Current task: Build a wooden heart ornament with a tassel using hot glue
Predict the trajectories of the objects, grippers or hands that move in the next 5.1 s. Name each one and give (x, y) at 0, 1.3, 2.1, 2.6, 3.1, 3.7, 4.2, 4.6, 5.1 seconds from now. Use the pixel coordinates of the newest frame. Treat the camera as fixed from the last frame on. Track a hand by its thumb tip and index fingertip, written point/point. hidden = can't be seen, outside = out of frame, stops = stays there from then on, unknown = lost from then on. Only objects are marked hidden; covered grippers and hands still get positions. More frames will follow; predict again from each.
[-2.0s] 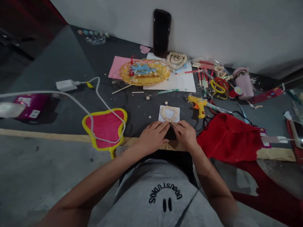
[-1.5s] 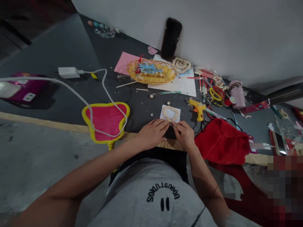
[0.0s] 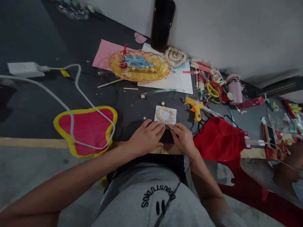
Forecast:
left hand: (162, 143)/(165, 129) (158, 142)/(163, 130) (143, 138)/(147, 129) (146, 148)/(149, 133) (155, 142)/(159, 129) (157, 139)/(161, 127) stops
right hand: (172, 130)/(167, 127) (171, 130)/(167, 126) (181, 131)/(177, 134) (181, 135)/(178, 136) (174, 135)/(171, 129) (166, 134)/(163, 125) (168, 133)/(165, 127) (168, 132)/(166, 124) (168, 132)/(166, 124)

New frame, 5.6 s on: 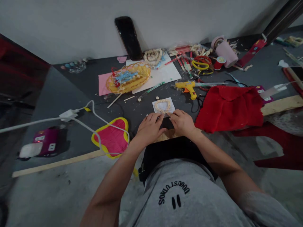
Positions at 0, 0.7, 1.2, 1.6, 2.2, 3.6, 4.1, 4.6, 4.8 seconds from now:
small wooden piece: (157, 98) (157, 98) (157, 98) (157, 98) (157, 98) (155, 97) (153, 98) (166, 110) (165, 110)
right hand: (171, 119)/(167, 115) (171, 118)/(167, 115) (171, 118)/(167, 116) (168, 114)/(167, 115) (167, 116)/(166, 115) (157, 95)/(154, 98) (155, 100)/(152, 100) (165, 113)/(167, 113) (165, 113)/(166, 112)

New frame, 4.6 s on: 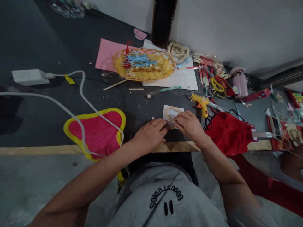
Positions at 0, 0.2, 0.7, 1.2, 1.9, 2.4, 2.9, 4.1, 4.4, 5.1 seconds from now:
small wooden piece: (175, 119) (174, 119) (181, 120) (178, 130) hidden hidden hidden hidden hidden hidden
left hand: (163, 139)/(168, 127) (163, 139)/(168, 128) (163, 138)/(168, 127) (162, 130)/(171, 123) (156, 130)/(170, 122) (156, 130)/(171, 122) (156, 129)/(170, 121) (162, 141)/(162, 128) (163, 140)/(163, 127) (163, 141)/(165, 130)
right hand: (174, 123)/(175, 122) (174, 122)/(174, 121) (183, 122)/(180, 123) (180, 133)/(176, 134) (178, 131)/(173, 124) (177, 130)/(174, 122) (177, 131)/(174, 124) (183, 131)/(176, 124) (184, 130)/(177, 125) (184, 125)/(181, 121)

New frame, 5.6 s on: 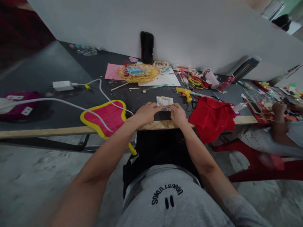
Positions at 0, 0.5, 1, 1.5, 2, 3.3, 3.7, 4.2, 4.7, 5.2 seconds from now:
right hand: (172, 110)/(167, 109) (174, 109)/(169, 107) (174, 109)/(169, 108) (177, 108)/(171, 107) (176, 109)/(170, 107) (168, 106)/(165, 106) stops

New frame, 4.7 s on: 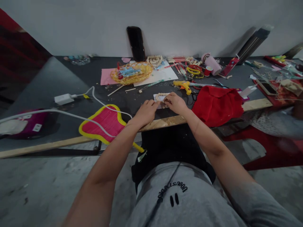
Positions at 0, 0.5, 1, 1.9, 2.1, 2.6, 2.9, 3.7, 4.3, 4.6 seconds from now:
left hand: (153, 109)/(160, 102) (153, 110)/(162, 105) (152, 109)/(164, 103) (150, 112)/(162, 105) stops
right hand: (167, 102)/(164, 102) (167, 102)/(163, 101) (176, 104)/(171, 105) (170, 106)/(167, 106) stops

